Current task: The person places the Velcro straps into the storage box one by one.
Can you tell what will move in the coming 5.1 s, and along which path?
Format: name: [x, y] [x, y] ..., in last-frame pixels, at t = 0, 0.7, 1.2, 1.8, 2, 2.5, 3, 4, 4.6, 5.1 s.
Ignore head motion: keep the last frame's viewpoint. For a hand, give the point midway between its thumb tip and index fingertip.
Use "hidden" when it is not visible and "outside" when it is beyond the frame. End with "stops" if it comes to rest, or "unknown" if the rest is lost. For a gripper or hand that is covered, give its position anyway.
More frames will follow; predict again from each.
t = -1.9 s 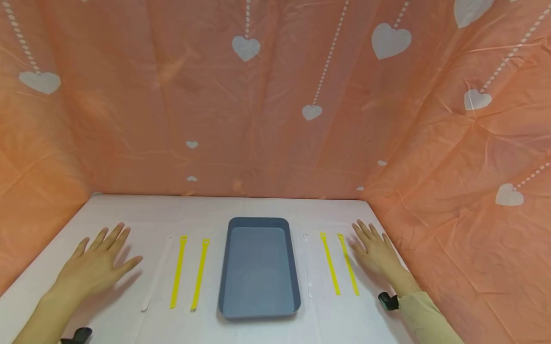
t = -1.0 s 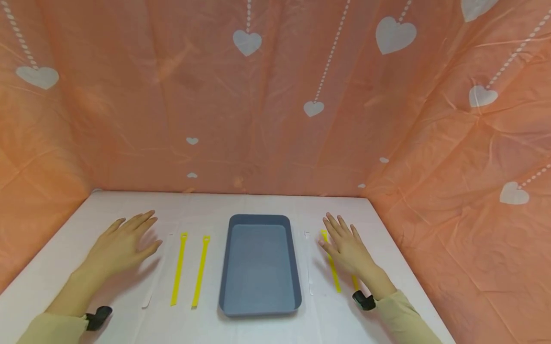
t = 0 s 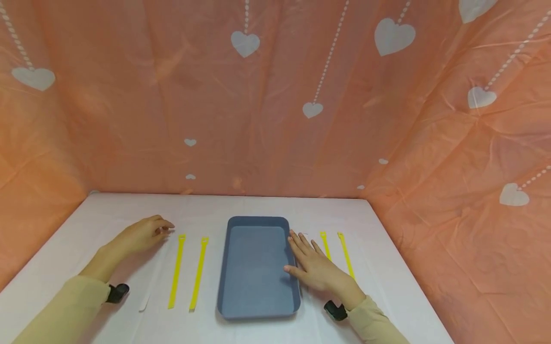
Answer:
white Velcro strap: [155, 272] [155, 272] [156, 273] [157, 273] [157, 273] [158, 271] [163, 254] [228, 235] [260, 245] [271, 257]
left hand: [167, 234] [167, 239] [165, 241] [164, 238] [166, 236] [169, 231] [176, 217] [221, 195] [252, 208] [266, 219]

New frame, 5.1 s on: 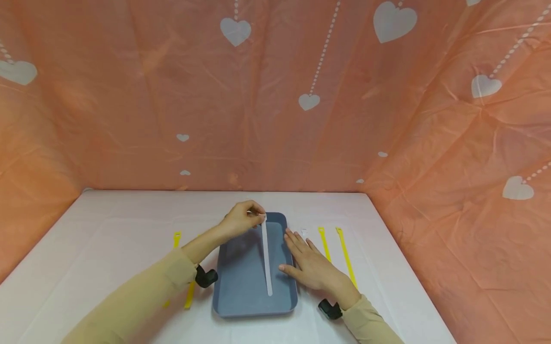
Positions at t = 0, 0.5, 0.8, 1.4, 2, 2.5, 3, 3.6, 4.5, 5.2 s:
white Velcro strap: [266, 255] [274, 261] [277, 264] stops
left hand: [262, 216] [270, 225] [272, 230] [274, 232] [276, 233] [276, 234] [278, 224] [268, 198] [204, 206] [174, 225]

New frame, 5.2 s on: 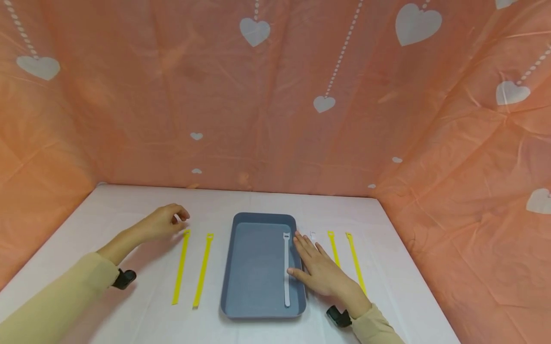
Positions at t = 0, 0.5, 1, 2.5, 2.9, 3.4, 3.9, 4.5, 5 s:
yellow Velcro strap: [182, 267] [182, 267] [182, 267] [182, 269] [179, 267] [178, 257] [189, 249] [227, 243] [255, 246]
left hand: [185, 223] [184, 236] [184, 236] [183, 232] [183, 228] [182, 218] [190, 207] [224, 203] [255, 208]

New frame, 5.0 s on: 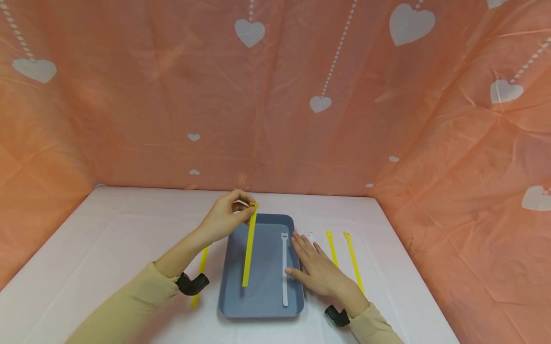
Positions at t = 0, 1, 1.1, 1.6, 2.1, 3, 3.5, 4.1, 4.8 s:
yellow Velcro strap: [250, 245] [273, 261] [272, 261] [274, 266] stops
left hand: [252, 208] [274, 225] [274, 226] [275, 233] [274, 236] [274, 236] [277, 225] [265, 208] [225, 226]

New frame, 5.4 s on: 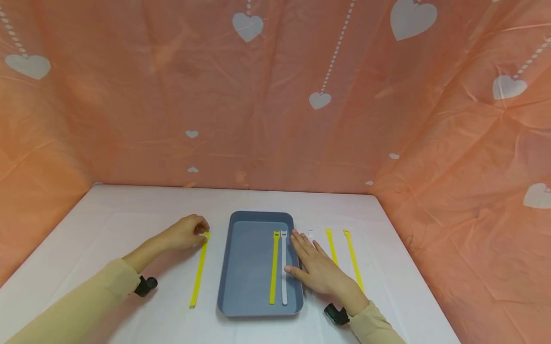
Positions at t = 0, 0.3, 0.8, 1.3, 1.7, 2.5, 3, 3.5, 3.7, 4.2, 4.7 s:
yellow Velcro strap: [200, 269] [200, 269] [200, 269] [200, 269] [200, 263] [200, 259] [203, 250] [225, 250] [237, 251] [248, 254] [255, 261]
left hand: [204, 237] [205, 238] [204, 238] [203, 236] [202, 229] [205, 220] [209, 210] [227, 206] [238, 211] [249, 218] [255, 225]

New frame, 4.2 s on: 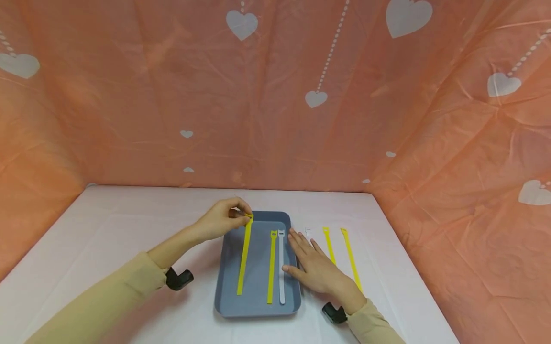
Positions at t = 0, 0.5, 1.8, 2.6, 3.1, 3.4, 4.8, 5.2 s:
yellow Velcro strap: [244, 254] [252, 262] [256, 265] [262, 265] stops
left hand: [246, 218] [251, 225] [262, 233] [261, 232] [261, 232] [261, 230] [228, 233] unknown

